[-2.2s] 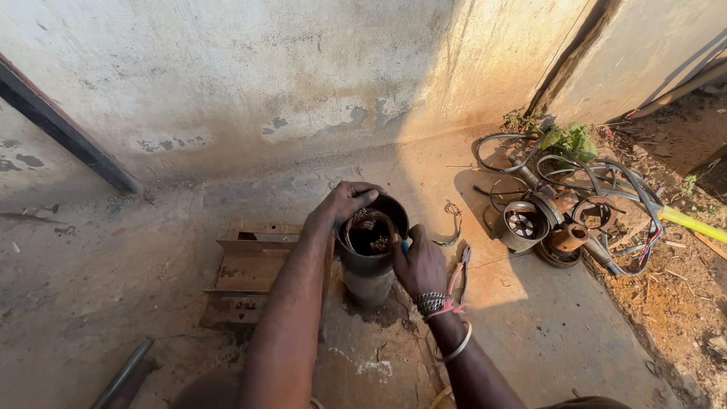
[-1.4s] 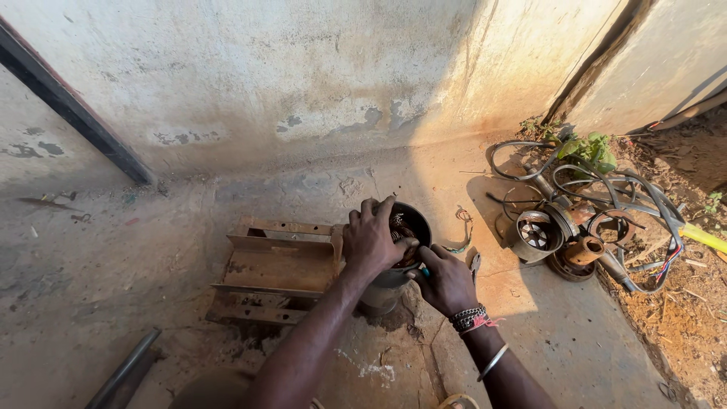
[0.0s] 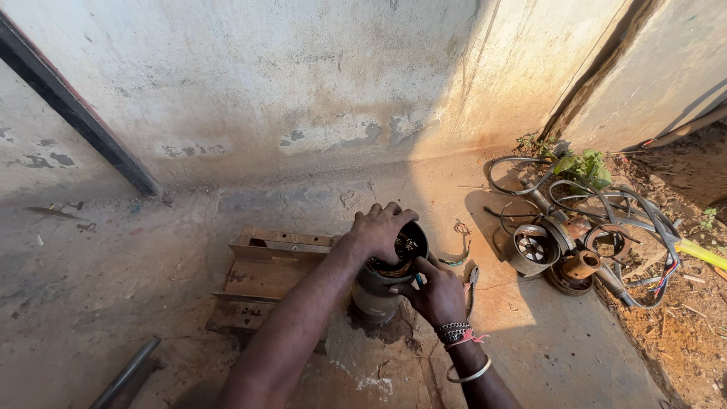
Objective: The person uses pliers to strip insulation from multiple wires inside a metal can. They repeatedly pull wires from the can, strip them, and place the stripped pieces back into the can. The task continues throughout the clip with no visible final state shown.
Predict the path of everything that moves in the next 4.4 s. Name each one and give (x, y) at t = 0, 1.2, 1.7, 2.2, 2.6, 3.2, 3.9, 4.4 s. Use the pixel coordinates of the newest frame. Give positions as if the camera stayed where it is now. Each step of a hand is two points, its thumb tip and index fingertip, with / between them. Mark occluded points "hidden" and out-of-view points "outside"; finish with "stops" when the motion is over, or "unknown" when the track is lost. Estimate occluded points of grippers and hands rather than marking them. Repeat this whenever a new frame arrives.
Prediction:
teal-handled cutting pliers: (419, 281) (486, 279) (481, 256) (481, 261) (481, 250) (447, 230) (438, 239) (425, 234)
bundle of copper wires: (401, 250) (405, 246) (405, 243) (405, 247) (408, 243) (407, 250) (405, 251) (397, 267)
left hand: (389, 260)/(412, 217) (381, 258)/(379, 218) (385, 238)/(381, 223) (395, 274)/(392, 213) (403, 279)/(393, 210) (403, 263)/(396, 215) (412, 247)/(410, 210) (427, 206)/(423, 206)
right hand: (392, 290)/(411, 266) (415, 248)/(435, 237) (416, 241)/(429, 233) (415, 239)/(421, 227) (415, 232)/(420, 229) (456, 191)/(468, 174) (452, 214)/(473, 206) (437, 238)/(448, 239)

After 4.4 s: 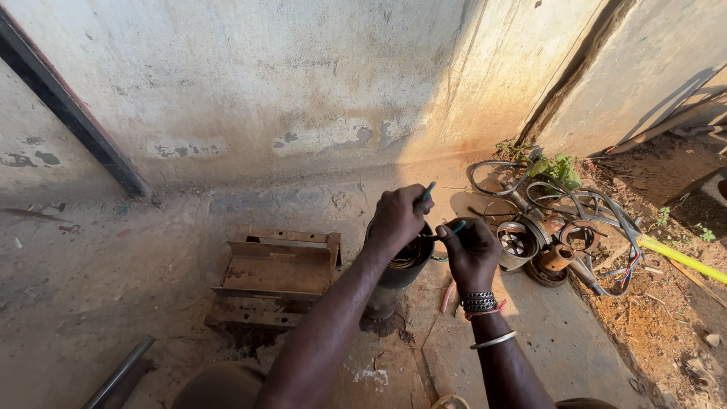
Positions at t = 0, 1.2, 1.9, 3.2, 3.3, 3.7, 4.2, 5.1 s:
teal-handled cutting pliers: (429, 227) (411, 201) (433, 228) (427, 236) (427, 234) (442, 249) (457, 250) (443, 230)
left hand: (430, 201)/(427, 202) (439, 238)/(417, 189) (389, 261)/(397, 208) (390, 270)/(404, 213) (384, 262)/(401, 210) (388, 247)/(399, 211) (392, 257)/(395, 212) (383, 261)/(399, 209)
right hand: (441, 230)/(451, 231) (410, 217)/(415, 197) (424, 227)/(428, 207) (413, 237)/(423, 225) (409, 235)/(419, 223) (442, 223)/(445, 225) (519, 221)/(488, 230) (503, 220)/(486, 201)

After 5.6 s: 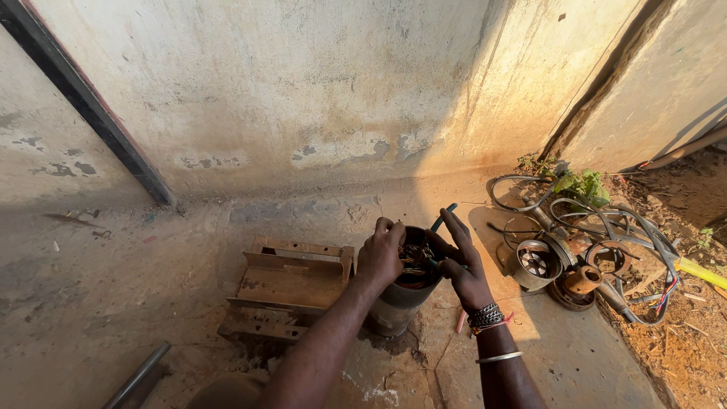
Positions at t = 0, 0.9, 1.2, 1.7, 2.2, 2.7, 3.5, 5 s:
teal-handled cutting pliers: (433, 242) (418, 240) (417, 242) (445, 234) (478, 278) (490, 264) (458, 234) (406, 222)
left hand: (391, 257)/(397, 236) (392, 268)/(396, 255) (391, 268)/(397, 259) (390, 264)/(390, 255) (388, 248)/(395, 240) (390, 247)/(393, 247) (445, 233)/(454, 213) (431, 258)/(410, 201)
right hand: (446, 271)/(443, 211) (432, 266)/(420, 223) (433, 245)/(430, 198) (445, 209)/(440, 221) (397, 265)/(429, 235) (420, 256)/(436, 241) (439, 224)/(459, 229) (401, 240)/(410, 215)

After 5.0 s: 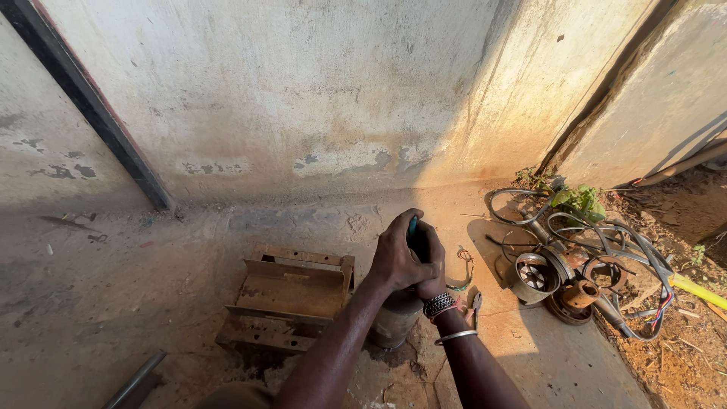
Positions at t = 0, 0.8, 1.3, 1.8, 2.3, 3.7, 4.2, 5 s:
teal-handled cutting pliers: (412, 231) (491, 296) (482, 301) (434, 255) (449, 256) (465, 262) (463, 263) (429, 242)
left hand: (437, 267)/(418, 210) (399, 276)/(406, 226) (392, 264)/(390, 229) (379, 261)/(383, 234) (409, 290)/(420, 228) (402, 272)/(425, 235) (407, 269)/(417, 237) (431, 228)/(425, 222)
right hand: (407, 248)/(416, 224) (415, 281)/(421, 238) (405, 286)/(433, 247) (423, 262)/(427, 240) (431, 261)/(432, 248) (501, 237)/(513, 236) (481, 246)/(482, 240) (442, 272)/(439, 235)

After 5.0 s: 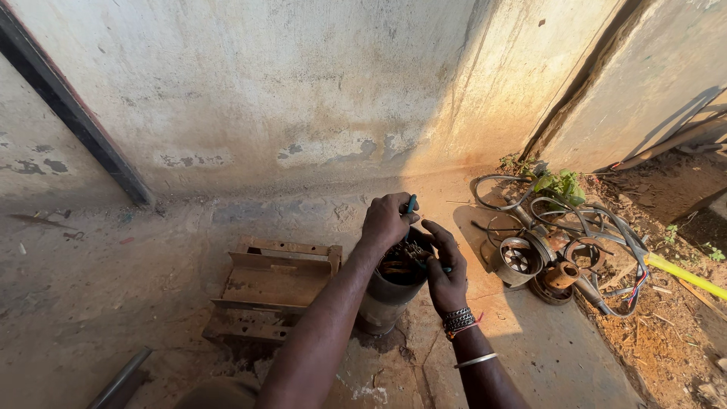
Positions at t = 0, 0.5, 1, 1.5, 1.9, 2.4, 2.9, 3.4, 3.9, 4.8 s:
teal-handled cutting pliers: (418, 233) (413, 238) (413, 244) (411, 219) (407, 220) (437, 240) (425, 261) (427, 261) (443, 260) (472, 258)
left hand: (419, 219)/(413, 213) (418, 224)/(412, 217) (419, 226)/(415, 219) (437, 248)/(410, 206) (430, 232)/(416, 212) (392, 273)/(394, 259) (383, 266)/(385, 253) (386, 261)/(384, 253) (379, 256)/(379, 230) (380, 249)/(383, 243)
right hand: (431, 262)/(428, 226) (423, 266)/(424, 228) (425, 275)/(428, 241) (406, 239)/(412, 209) (404, 224)/(404, 217) (425, 239)/(429, 223) (416, 254)/(419, 232) (415, 252)/(421, 231) (405, 260)/(417, 233) (415, 251)/(419, 234)

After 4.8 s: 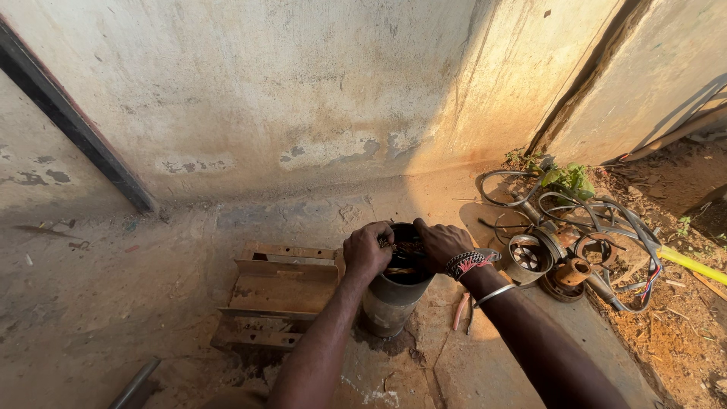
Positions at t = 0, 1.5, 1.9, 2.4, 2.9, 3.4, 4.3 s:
teal-handled cutting pliers: (479, 257) (452, 242) (440, 241) (424, 236) (414, 235) (410, 226) (472, 276)
left hand: (385, 249)/(389, 244) (392, 274)/(386, 257) (389, 250)/(391, 245) (426, 233)/(417, 227) (422, 233)/(414, 227) (424, 235)/(417, 206) (386, 250)/(392, 221)
right hand: (421, 250)/(425, 233) (467, 248)/(471, 201) (443, 258)/(436, 210) (432, 246)/(427, 231) (424, 259)/(426, 270) (406, 235)/(406, 218) (400, 259)/(428, 229)

